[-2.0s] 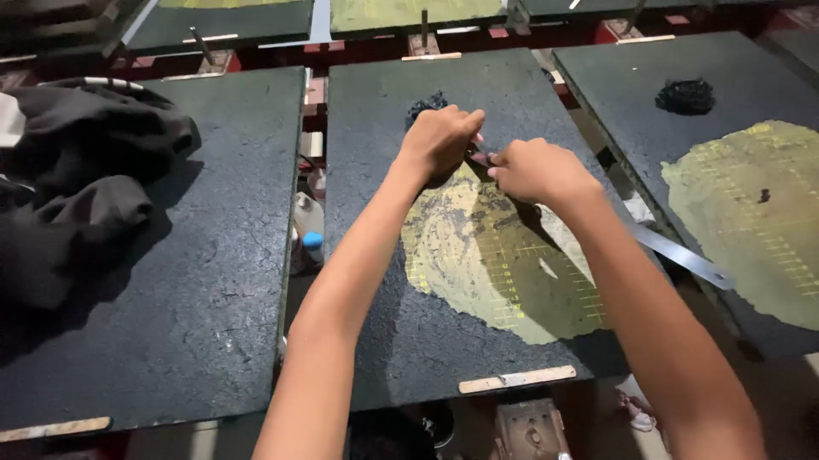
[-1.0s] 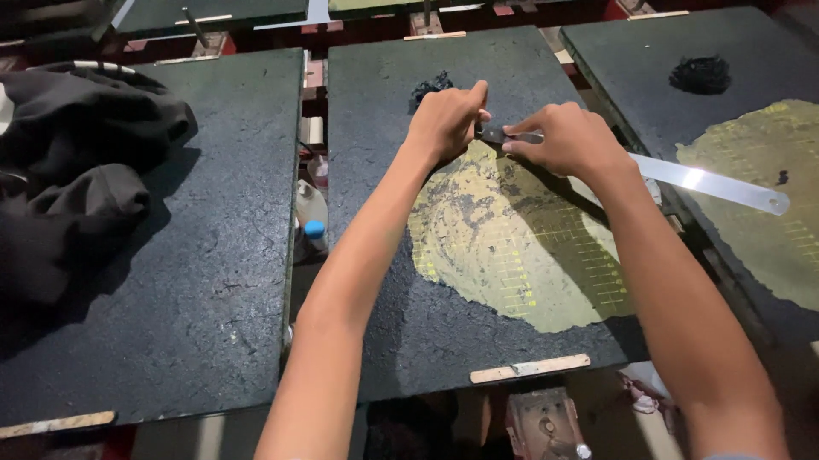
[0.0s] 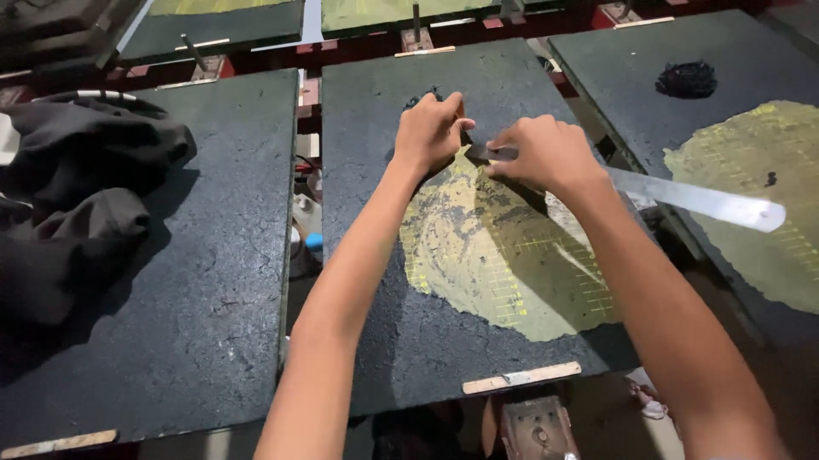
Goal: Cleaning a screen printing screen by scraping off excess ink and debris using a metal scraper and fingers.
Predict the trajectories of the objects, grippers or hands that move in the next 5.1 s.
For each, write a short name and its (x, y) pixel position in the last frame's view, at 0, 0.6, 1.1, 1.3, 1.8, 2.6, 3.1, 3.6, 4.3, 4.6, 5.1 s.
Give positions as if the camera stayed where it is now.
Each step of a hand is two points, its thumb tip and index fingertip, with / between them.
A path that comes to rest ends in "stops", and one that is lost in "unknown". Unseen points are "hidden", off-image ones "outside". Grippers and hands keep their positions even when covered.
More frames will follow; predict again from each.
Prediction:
long steel ruler: (624, 181) (607, 183) (598, 193) (598, 195) (595, 196) (590, 200) (610, 187) (660, 175) (637, 177) stops
left hand: (470, 122)/(457, 119) (474, 105)/(455, 93) (389, 69)/(405, 93) (408, 67)/(416, 91) (422, 79)/(425, 75) (422, 85)/(418, 107) (459, 88)/(448, 54) (481, 84)/(476, 87) (450, 145)/(441, 143) (460, 151)/(450, 146) (455, 152)/(441, 159)
right hand: (493, 171)/(495, 150) (480, 164)/(487, 149) (476, 169)/(485, 151) (476, 169)/(484, 148) (477, 170)/(483, 154) (481, 173)/(485, 156) (492, 173)/(485, 149) (512, 173)/(508, 160) (496, 169)/(500, 164) stops

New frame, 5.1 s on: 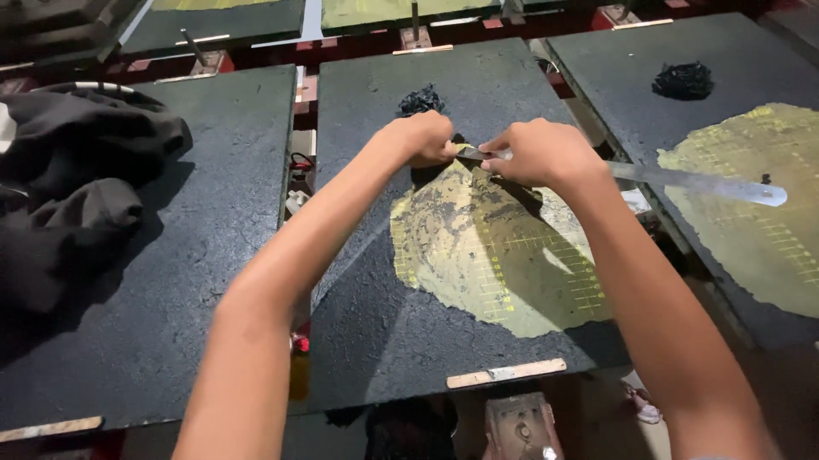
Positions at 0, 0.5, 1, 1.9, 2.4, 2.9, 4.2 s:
long steel ruler: (623, 171) (612, 180) (620, 179) (614, 191) (612, 193) (608, 197) (603, 198)
left hand: (449, 148)/(435, 155) (452, 142)/(434, 152) (459, 148)/(442, 146) (458, 140)/(436, 150) (448, 142)/(432, 148) (437, 142)/(431, 148) (450, 141)/(444, 140)

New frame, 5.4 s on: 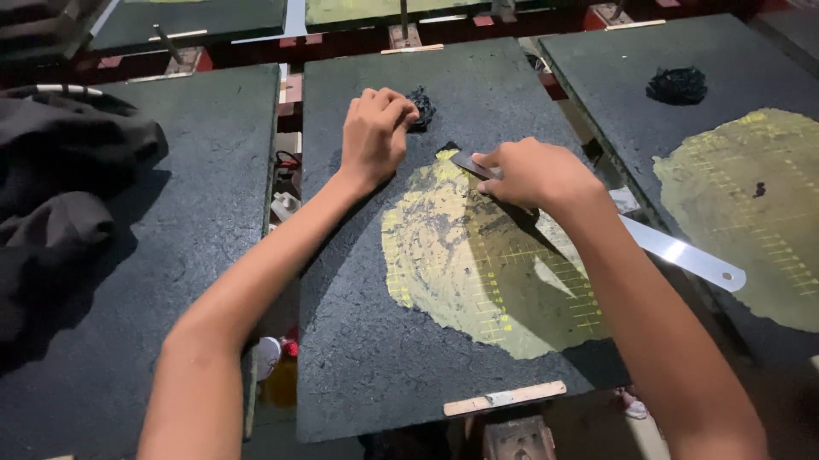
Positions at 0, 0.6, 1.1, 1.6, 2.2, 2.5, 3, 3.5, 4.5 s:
long steel ruler: (599, 218) (593, 220) (591, 222) (589, 222) (585, 223) (585, 222) (612, 220) (609, 219) (620, 222)
left hand: (411, 112)/(411, 115) (408, 116)/(418, 110) (420, 117)/(408, 117) (416, 113)/(407, 112) (412, 118)/(404, 103) (410, 118)/(401, 113) (410, 113)/(407, 96) (414, 124)/(406, 122) (419, 119)/(408, 101)

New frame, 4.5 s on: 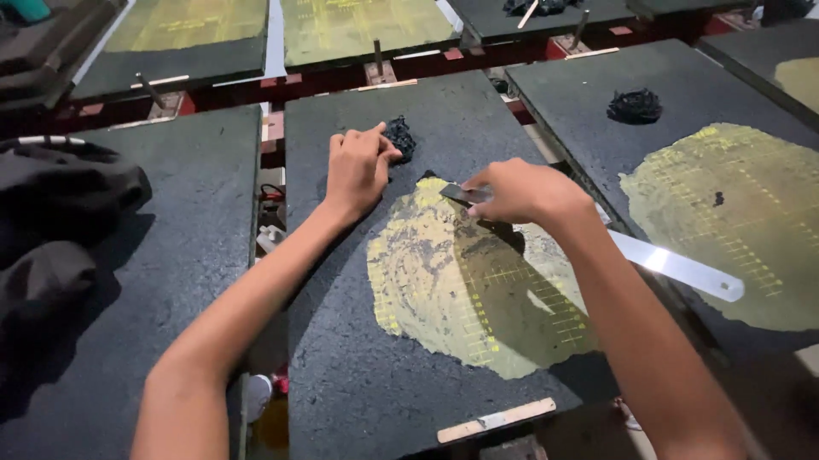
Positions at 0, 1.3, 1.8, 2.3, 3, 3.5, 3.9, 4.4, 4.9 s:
long steel ruler: (592, 239) (570, 199) (579, 205) (567, 212) (556, 218) (621, 205) (612, 196) (580, 203) (558, 182)
left hand: (398, 150)/(386, 134) (439, 164)/(444, 163) (438, 162)/(442, 161) (437, 160)/(443, 157) (436, 158)/(440, 155) (444, 143)/(437, 145) (444, 175)/(434, 164) (441, 160)/(424, 152) (440, 159)/(428, 151)
right hand: (468, 209)/(468, 191) (452, 194)/(451, 188) (456, 194)/(457, 191) (453, 187)/(453, 187) (443, 189)/(444, 186) (492, 165)/(492, 165) (497, 160)/(491, 153) (457, 187)/(459, 180) (461, 180)/(448, 173)

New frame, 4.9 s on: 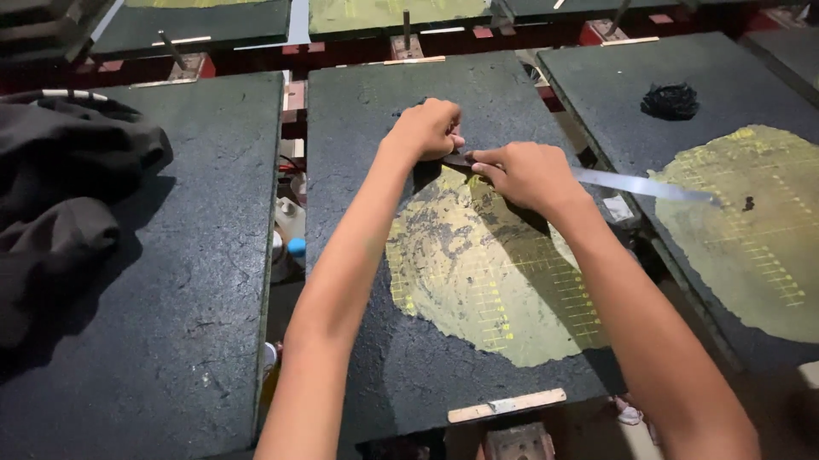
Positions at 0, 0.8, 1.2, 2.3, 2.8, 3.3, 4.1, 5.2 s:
long steel ruler: (584, 176) (591, 178) (602, 183) (668, 154) (652, 168) (623, 167) (595, 164) (585, 174)
left hand: (462, 144)/(450, 134) (425, 125)/(435, 107) (452, 112)/(441, 96) (421, 60)/(405, 90) (437, 100)/(427, 86) (448, 80)/(411, 103) (407, 105)/(422, 79) (433, 52)/(432, 43)
right hand: (483, 167)/(470, 159) (480, 163)/(473, 161) (477, 167)/(473, 159) (532, 130)/(533, 123) (511, 138)/(517, 137) (519, 123)/(522, 122) (529, 136)/(514, 95) (522, 136)/(513, 100)

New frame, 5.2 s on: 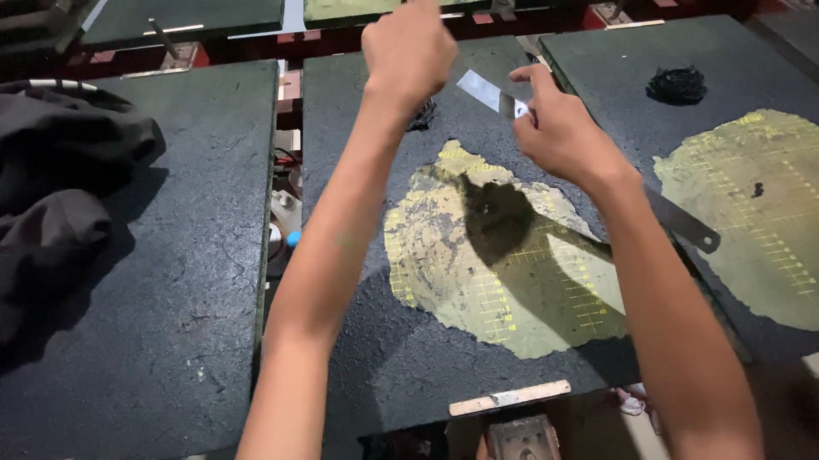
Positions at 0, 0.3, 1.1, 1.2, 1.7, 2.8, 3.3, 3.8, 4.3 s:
long steel ruler: (589, 158) (591, 160) (631, 165) (624, 167) (603, 164) (620, 162) (603, 160) (540, 171) (532, 179)
left hand: (430, 34)/(429, 24) (511, 109)/(504, 79) (460, 134)/(436, 121) (455, 137)/(437, 123) (452, 141)/(437, 135) (484, 129)/(474, 126) (471, 141)/(477, 139) (429, 140)/(440, 143) (430, 158)/(435, 148)
right hand: (523, 119)/(513, 81) (511, 100)/(521, 80) (492, 161)/(491, 150) (487, 163)/(488, 152) (482, 170)/(481, 153) (500, 163)/(511, 156) (498, 158)/(507, 127) (496, 139)/(490, 125) (490, 141)/(489, 122)

